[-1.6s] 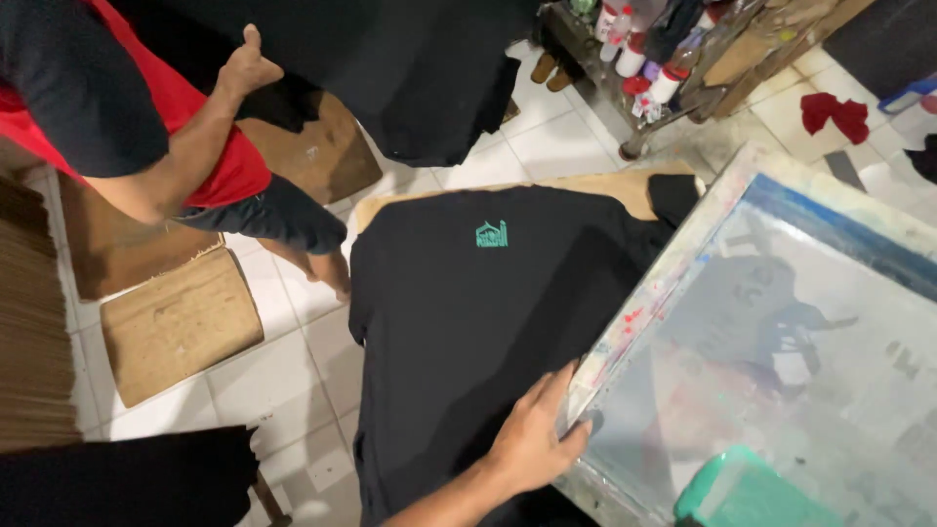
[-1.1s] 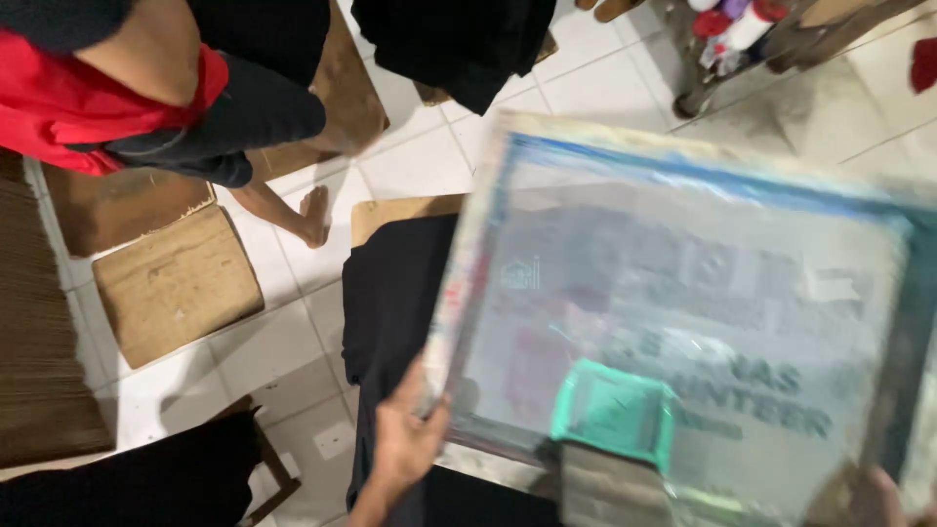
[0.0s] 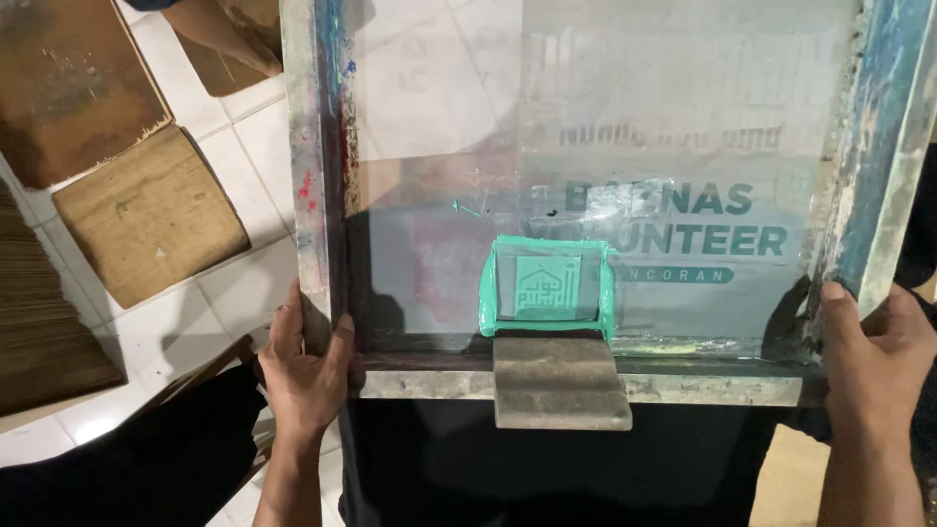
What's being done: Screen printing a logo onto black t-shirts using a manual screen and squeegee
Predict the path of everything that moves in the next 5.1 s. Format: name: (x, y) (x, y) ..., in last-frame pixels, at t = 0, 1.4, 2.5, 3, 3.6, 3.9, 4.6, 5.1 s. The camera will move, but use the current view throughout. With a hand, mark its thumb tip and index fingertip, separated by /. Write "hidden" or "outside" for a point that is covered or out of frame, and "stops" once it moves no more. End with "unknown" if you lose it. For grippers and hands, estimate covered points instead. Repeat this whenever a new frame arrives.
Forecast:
small squeegee: (559, 381) (559, 381) (559, 381) (559, 381) (559, 381) (559, 381) (562, 308) (566, 322)
left hand: (342, 321)/(302, 276) (340, 321)/(298, 279) (339, 320)/(297, 279) (340, 317)/(303, 279) (343, 300)/(317, 335) (341, 300)/(318, 333) (345, 296)/(328, 316) (344, 294)/(325, 317)
right hand: (831, 287)/(839, 279) (835, 290)/(854, 286) (831, 283)/(841, 285) (828, 282)/(840, 279) (826, 281)/(842, 275) (633, 416)/(662, 359) (589, 312)/(584, 302) (599, 335)/(577, 305)

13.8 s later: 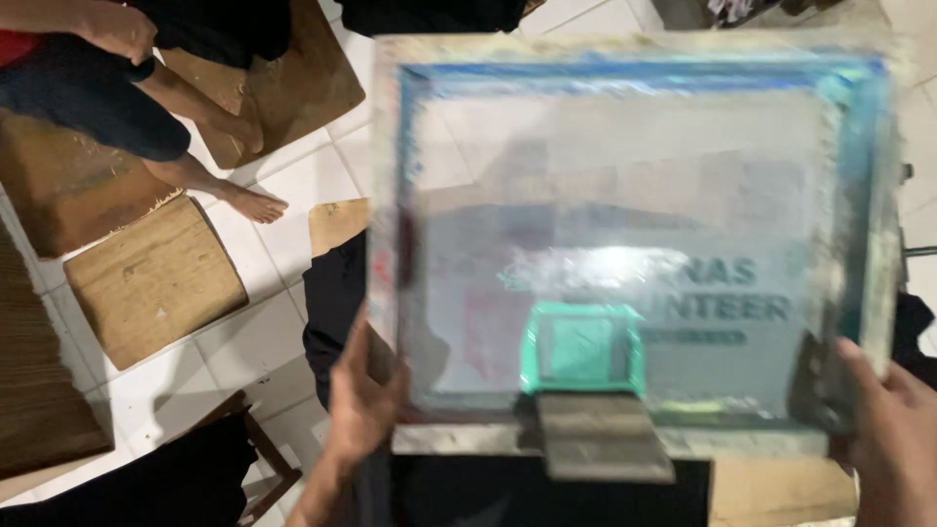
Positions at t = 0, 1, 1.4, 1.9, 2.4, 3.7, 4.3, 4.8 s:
metal-framed printing screen: (627, 249) (577, 205) stops
small squeegee: (600, 435) (558, 394) stops
left hand: (407, 356)/(375, 297) (364, 349)/(324, 292) stops
right hand: (844, 344)/(845, 371) (806, 304)/(803, 314) (791, 333)/(799, 318) (785, 389)/(816, 373) (777, 387)/(810, 376) stops

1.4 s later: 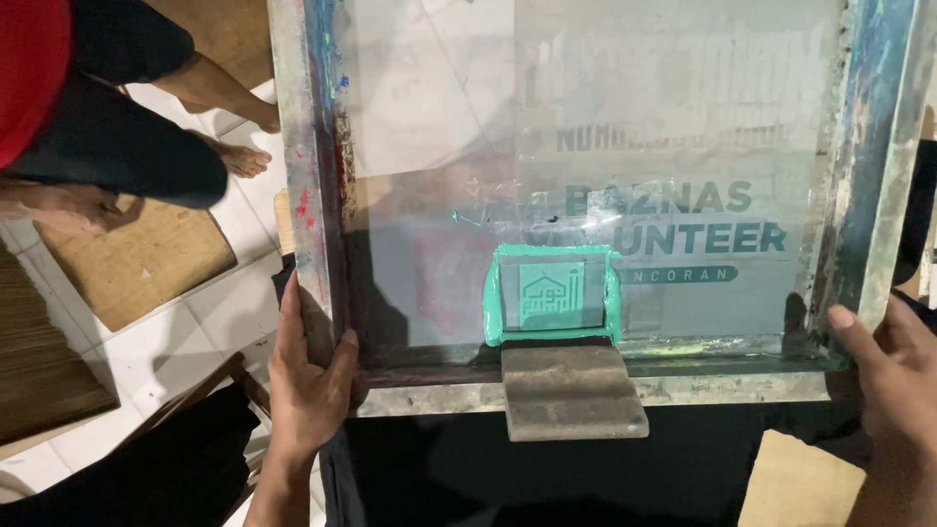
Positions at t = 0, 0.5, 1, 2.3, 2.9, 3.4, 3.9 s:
right hand: (835, 308)/(842, 290) (824, 371)/(861, 353) (818, 372)/(857, 358) stops

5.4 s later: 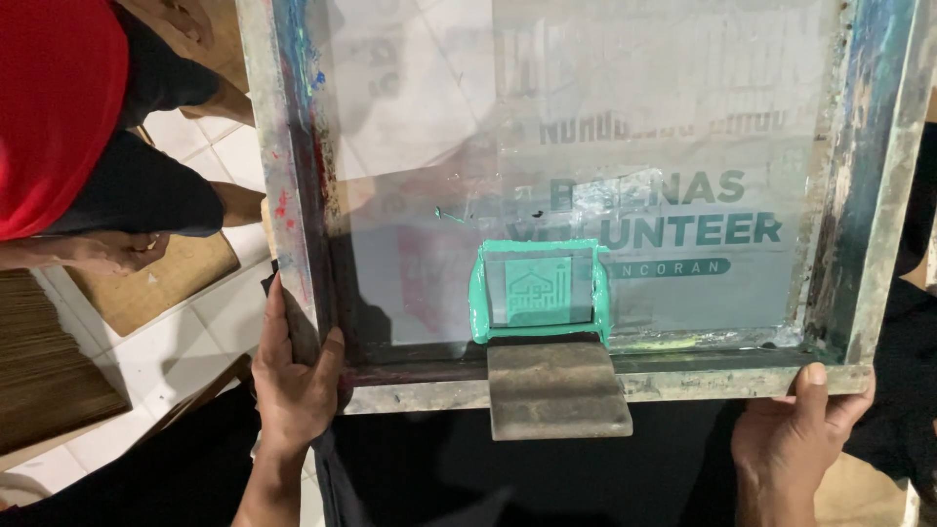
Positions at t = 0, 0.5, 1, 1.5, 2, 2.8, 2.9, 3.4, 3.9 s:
metal-framed printing screen: (574, 161) (576, 164) (573, 163) (577, 159) (581, 149) (576, 148) (579, 149) (579, 152) (581, 142)
small squeegee: (556, 389) (556, 389) (556, 389) (556, 389) (553, 386) (551, 359) (551, 360) (554, 352) (549, 245)
right hand: (809, 367)/(854, 349) (812, 367)/(852, 352) (809, 369)/(851, 353) (810, 369)/(868, 356) (561, 456)/(577, 390) (594, 371)/(566, 342) (594, 373)/(566, 344) (595, 354)/(581, 342) (579, 261)/(565, 237)

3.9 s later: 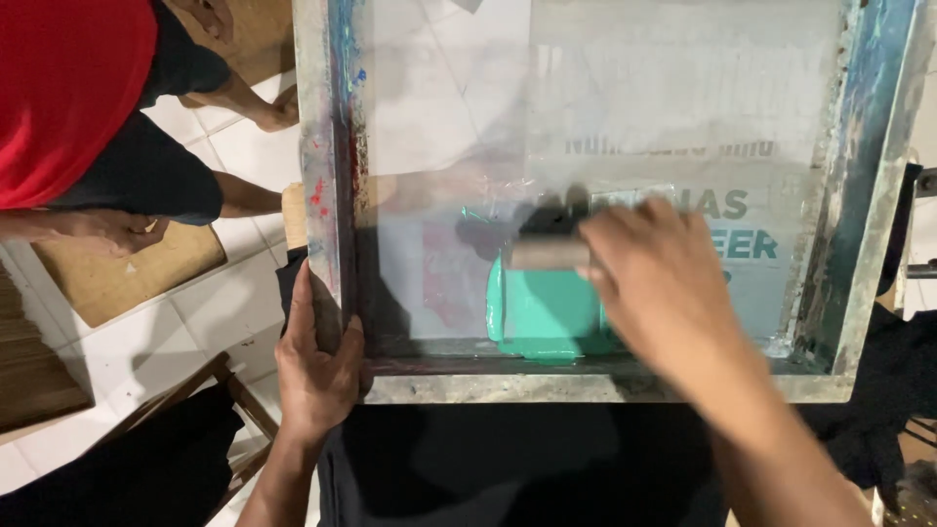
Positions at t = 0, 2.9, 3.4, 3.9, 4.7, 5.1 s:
metal-framed printing screen: (600, 161) outside outside (771, 381) (583, 158) (581, 171)
small squeegee: (568, 255) outside outside outside (554, 374) (554, 374)
left hand: (352, 324)/(307, 262) outside outside (476, 441)/(460, 377) (334, 314)/(289, 259) (336, 315)/(286, 265)

